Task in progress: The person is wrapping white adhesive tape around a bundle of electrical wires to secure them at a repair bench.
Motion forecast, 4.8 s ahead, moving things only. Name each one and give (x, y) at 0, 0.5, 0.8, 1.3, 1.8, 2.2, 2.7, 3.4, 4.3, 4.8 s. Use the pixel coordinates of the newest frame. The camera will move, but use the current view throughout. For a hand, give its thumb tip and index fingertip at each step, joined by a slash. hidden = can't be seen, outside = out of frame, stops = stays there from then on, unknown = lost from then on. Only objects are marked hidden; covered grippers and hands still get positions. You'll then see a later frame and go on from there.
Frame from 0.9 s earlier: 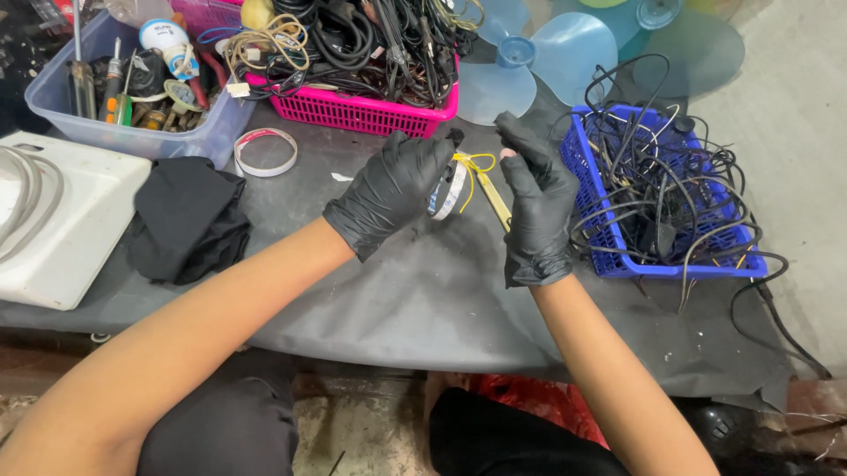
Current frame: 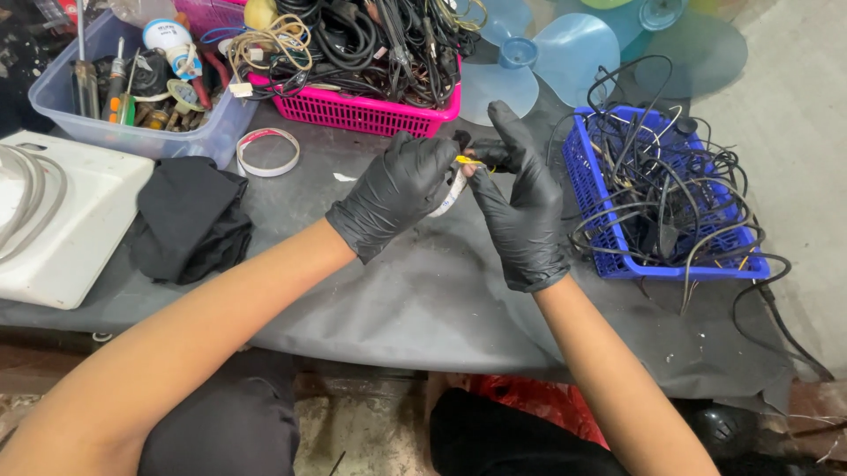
white tape roll with blue print: (447, 193) (443, 197) (443, 206) (441, 214) (434, 189) (439, 194) (467, 191) (483, 175) (467, 161) (462, 156)
yellow wire bundle: (467, 163) (467, 161) (470, 164) (469, 169) (463, 163) (466, 168) (475, 198) (470, 222) (463, 200) (451, 197)
left hand: (455, 161)/(453, 153) (446, 165)/(459, 135) (445, 166)/(467, 133) (457, 169)/(472, 150) (438, 149)/(446, 147) (443, 144)/(459, 145) (458, 171)/(460, 177) (453, 199)/(453, 202) (427, 165)/(440, 168) (434, 153)/(436, 137)
right hand: (464, 159)/(500, 101) (461, 160)/(488, 116) (461, 163)/(486, 127) (451, 170)/(475, 143) (465, 179)/(474, 136) (419, 221)/(437, 157) (472, 163)/(479, 149) (484, 151)/(495, 133) (464, 168)/(487, 122) (459, 181)/(486, 127)

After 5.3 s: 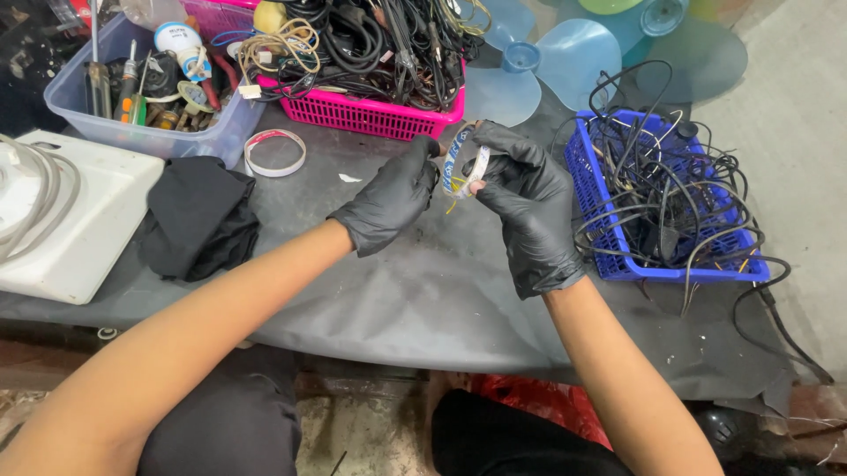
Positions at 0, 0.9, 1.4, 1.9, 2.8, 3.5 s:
white tape roll with blue print: (464, 161) (475, 153) (475, 152) (449, 186) (437, 183) (442, 195)
yellow wire bundle: (453, 198) (446, 192) (449, 190) (434, 150) (453, 150) (461, 169)
left hand: (439, 171)/(443, 157) (443, 161)/(441, 187) (448, 174)/(448, 181) (425, 147)/(433, 159) (431, 141)/(441, 129) (437, 158)/(443, 159)
right hand: (464, 181)/(488, 134) (467, 170)/(490, 134) (466, 170)/(506, 114) (431, 185)/(444, 148) (494, 171)/(482, 180) (463, 177)/(470, 168)

